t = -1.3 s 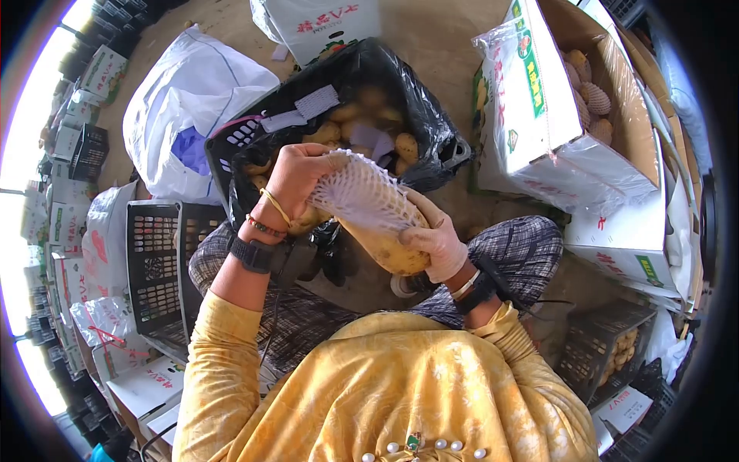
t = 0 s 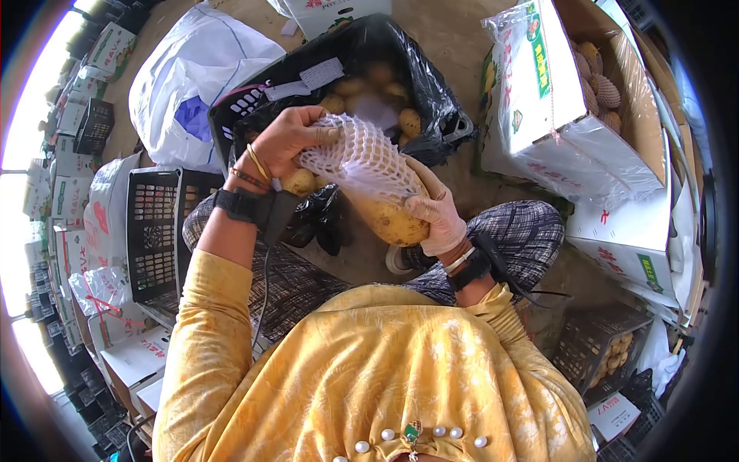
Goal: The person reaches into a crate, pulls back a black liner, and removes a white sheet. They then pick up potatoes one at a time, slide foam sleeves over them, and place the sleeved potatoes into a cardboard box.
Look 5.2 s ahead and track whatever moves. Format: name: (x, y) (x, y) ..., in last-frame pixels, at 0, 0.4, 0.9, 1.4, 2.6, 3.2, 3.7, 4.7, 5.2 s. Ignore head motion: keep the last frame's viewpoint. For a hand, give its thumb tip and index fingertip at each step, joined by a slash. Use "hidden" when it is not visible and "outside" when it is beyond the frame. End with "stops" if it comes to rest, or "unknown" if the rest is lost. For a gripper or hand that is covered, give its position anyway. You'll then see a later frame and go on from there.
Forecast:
long yellow potato: (373, 188) (371, 193) (430, 160) (564, 274) hidden hidden hidden hidden hidden
white foam net sleeve: (358, 159) (363, 169) (436, 160) (571, 267) hidden hidden hidden hidden hidden
large lumpy yellow potato: hidden hidden hidden hidden hidden (327, 155) (318, 129) (349, 100) (352, 112)
white foam net sleeve: hidden hidden hidden hidden hidden (308, 137) (308, 137) (223, 97) (299, 127)
left hand: (339, 125)/(343, 130) (348, 127)/(351, 132) (386, 189)/(394, 169) (295, 122)/(306, 120) (318, 170)/(326, 145) (339, 165)/(318, 147) (315, 122)/(312, 114) (208, 110)/(201, 113) (283, 119)/(272, 101)
right hand: (412, 202)/(401, 159) (411, 215)/(394, 163) (492, 198)/(463, 150) (572, 283)/(577, 273) (518, 140)/(513, 126) (399, 132)/(395, 121) (409, 132)/(407, 121) (430, 103)/(359, 78) (390, 134)/(372, 82)

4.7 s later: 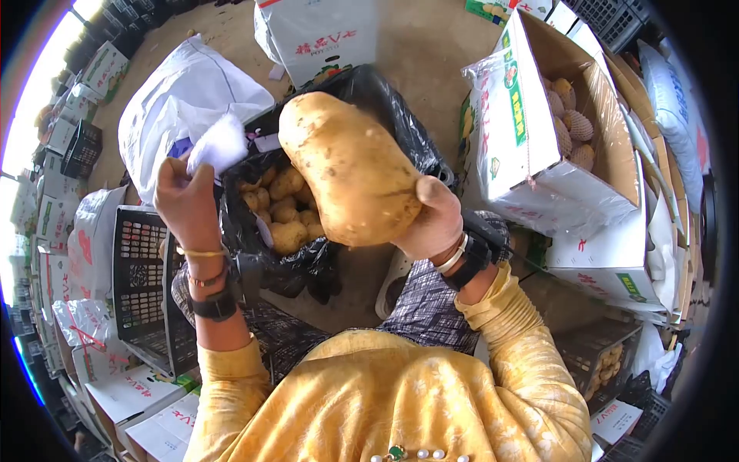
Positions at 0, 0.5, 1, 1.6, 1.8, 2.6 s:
large lumpy yellow potato: (350, 171) (349, 178) (348, 174) (390, 157) (395, 184) (406, 196)
white foam net sleeve: (217, 146) (290, 180) (300, 158) (374, 184) (365, 173) (419, 199)
left hand: (209, 164)/(202, 166) (283, 180)/(272, 161) (288, 173)/(280, 148) (345, 170)/(355, 164) (331, 123)/(351, 129) (378, 157)/(398, 153)
right hand: (424, 179)/(357, 146) (386, 203)/(365, 146) (386, 216)/(378, 139) (396, 193)/(416, 137) (422, 197)/(417, 152) (469, 201)/(423, 164)

